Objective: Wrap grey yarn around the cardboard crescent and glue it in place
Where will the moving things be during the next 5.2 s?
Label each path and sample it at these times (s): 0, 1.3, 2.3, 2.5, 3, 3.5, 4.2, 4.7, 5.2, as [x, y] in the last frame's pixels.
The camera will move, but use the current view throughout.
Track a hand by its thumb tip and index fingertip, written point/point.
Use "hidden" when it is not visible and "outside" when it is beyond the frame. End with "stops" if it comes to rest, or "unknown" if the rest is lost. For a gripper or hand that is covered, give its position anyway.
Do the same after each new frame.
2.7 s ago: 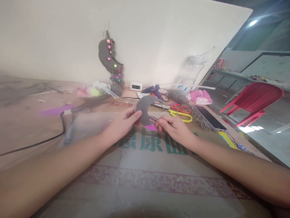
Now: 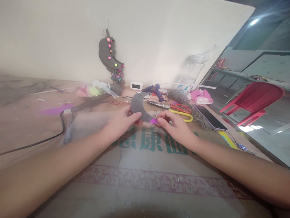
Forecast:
yarn-wrapped cardboard crescent: [137, 105] [140, 103] [139, 102] [142, 102] [145, 107] [145, 108] [147, 111] [145, 109] [141, 109]
left hand: [143, 113]/[142, 112] [148, 123]/[147, 114] [142, 115]/[144, 114] [143, 118]/[146, 117] [147, 120]/[150, 121] [149, 123]/[150, 123] [145, 114]/[146, 111] [144, 113]/[141, 120] [142, 112]/[140, 117]
right hand: [158, 118]/[159, 122] [156, 123]/[158, 129] [161, 116]/[162, 118] [157, 120]/[153, 116] [156, 123]/[157, 126] [157, 121]/[152, 122] [154, 126]/[155, 130] [153, 120]/[151, 116] [160, 107]/[157, 109]

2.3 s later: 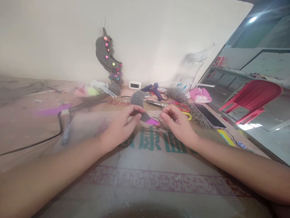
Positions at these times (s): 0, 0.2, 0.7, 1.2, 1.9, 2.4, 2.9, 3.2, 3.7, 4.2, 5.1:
yarn-wrapped cardboard crescent: [137, 101] [140, 101] [143, 106] [143, 107] [146, 110] [143, 109] [139, 108] [139, 107] [139, 109] [141, 112] [141, 109]
small metal thread snips: hidden hidden hidden hidden hidden hidden [153, 104] [163, 106] [156, 123] [154, 127] [156, 126]
left hand: [140, 115]/[143, 114] [141, 117]/[145, 116] [145, 120]/[148, 120] [147, 123]/[148, 122] [143, 113]/[144, 110] [142, 113]/[139, 120] [140, 111]/[138, 116] [140, 110]/[136, 117] [140, 111]/[137, 118] [140, 112]/[137, 119] [141, 112]/[140, 117]
right hand: [159, 115]/[160, 117] [156, 119]/[151, 116] [154, 122]/[156, 126] [155, 120]/[150, 122] [152, 125]/[154, 129] [152, 119]/[149, 115] [159, 107]/[156, 109] [172, 107]/[165, 107] [162, 125]/[152, 118] [159, 129]/[152, 124] [161, 128]/[155, 123]

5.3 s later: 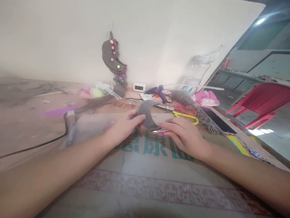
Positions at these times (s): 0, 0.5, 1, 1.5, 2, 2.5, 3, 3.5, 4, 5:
small metal thread snips: [160, 130] [159, 130] [160, 131] [160, 130] [160, 130] [160, 131] [165, 127] [164, 127] [161, 127] [167, 126]
left hand: [146, 115]/[145, 120] [150, 119]/[147, 122] [151, 120]/[148, 122] [150, 122]/[148, 123] [150, 122]/[149, 124] [150, 123]/[149, 124] [151, 121]/[150, 121] [151, 121]/[151, 121] [151, 122]/[152, 123] [144, 115]/[147, 116]
right hand: [166, 132]/[160, 127] [165, 132]/[159, 126] [164, 133]/[158, 127] [162, 133]/[157, 127] [163, 133]/[157, 128] [164, 133]/[157, 128] [168, 130]/[161, 123] [167, 129]/[161, 122] [166, 130]/[161, 124] [171, 129]/[165, 123]

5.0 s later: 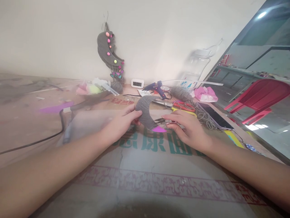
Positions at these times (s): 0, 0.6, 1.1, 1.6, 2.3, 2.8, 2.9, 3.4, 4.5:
small metal thread snips: [165, 122] [162, 125] [162, 125] [163, 123] [162, 124] [162, 124] [163, 125] [163, 124] [159, 130]
right hand: [169, 125]/[163, 119] [167, 127]/[160, 122] [167, 127]/[160, 123] [167, 125]/[161, 121] [166, 126]/[160, 123] [166, 126]/[160, 122] [166, 127]/[160, 123] [167, 127]/[161, 122] [166, 132]/[158, 127]

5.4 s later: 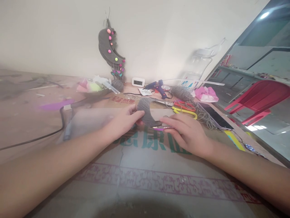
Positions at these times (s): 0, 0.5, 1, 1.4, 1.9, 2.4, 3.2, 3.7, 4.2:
yarn-wrapped cardboard crescent: [145, 111] [146, 103] [153, 114] [138, 107] [131, 99] [131, 99] [134, 100] [134, 101] [136, 102]
small metal thread snips: [162, 128] [160, 107] hidden hidden hidden hidden hidden hidden hidden
blue hot glue gun: [157, 86] [157, 86] [157, 86] [157, 86] [157, 86] [157, 86] [156, 83] [164, 79] [159, 85]
left hand: [146, 111]/[144, 115] [147, 109]/[143, 117] [152, 118]/[146, 115] [153, 117]/[150, 116] [141, 104]/[137, 118] [139, 103]/[136, 116] [143, 104]/[138, 117] [142, 106]/[138, 118] [143, 107]/[139, 118]
right hand: [168, 127]/[160, 121] [166, 109]/[158, 103] [153, 116]/[146, 113] [151, 112]/[150, 112] [153, 125]/[148, 125] [170, 100]/[166, 104] [154, 88]/[156, 86] [159, 84]/[161, 90] [153, 92]/[154, 92]

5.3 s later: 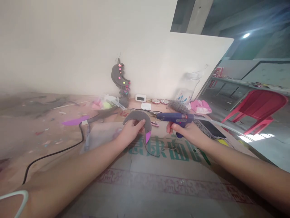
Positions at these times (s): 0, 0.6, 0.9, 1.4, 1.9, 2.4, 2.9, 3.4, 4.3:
blue hot glue gun: [175, 119] [173, 131] [172, 132] [170, 135] [170, 135] [170, 136] [170, 136] [170, 135] [171, 134]
right hand: [171, 124]/[169, 132] [167, 136]/[166, 137] [167, 138]/[169, 140] [164, 141]/[170, 142] [164, 140]/[170, 141] [164, 141]/[166, 140] [164, 140]/[169, 140] [163, 140]/[169, 140] [165, 138]/[170, 138]

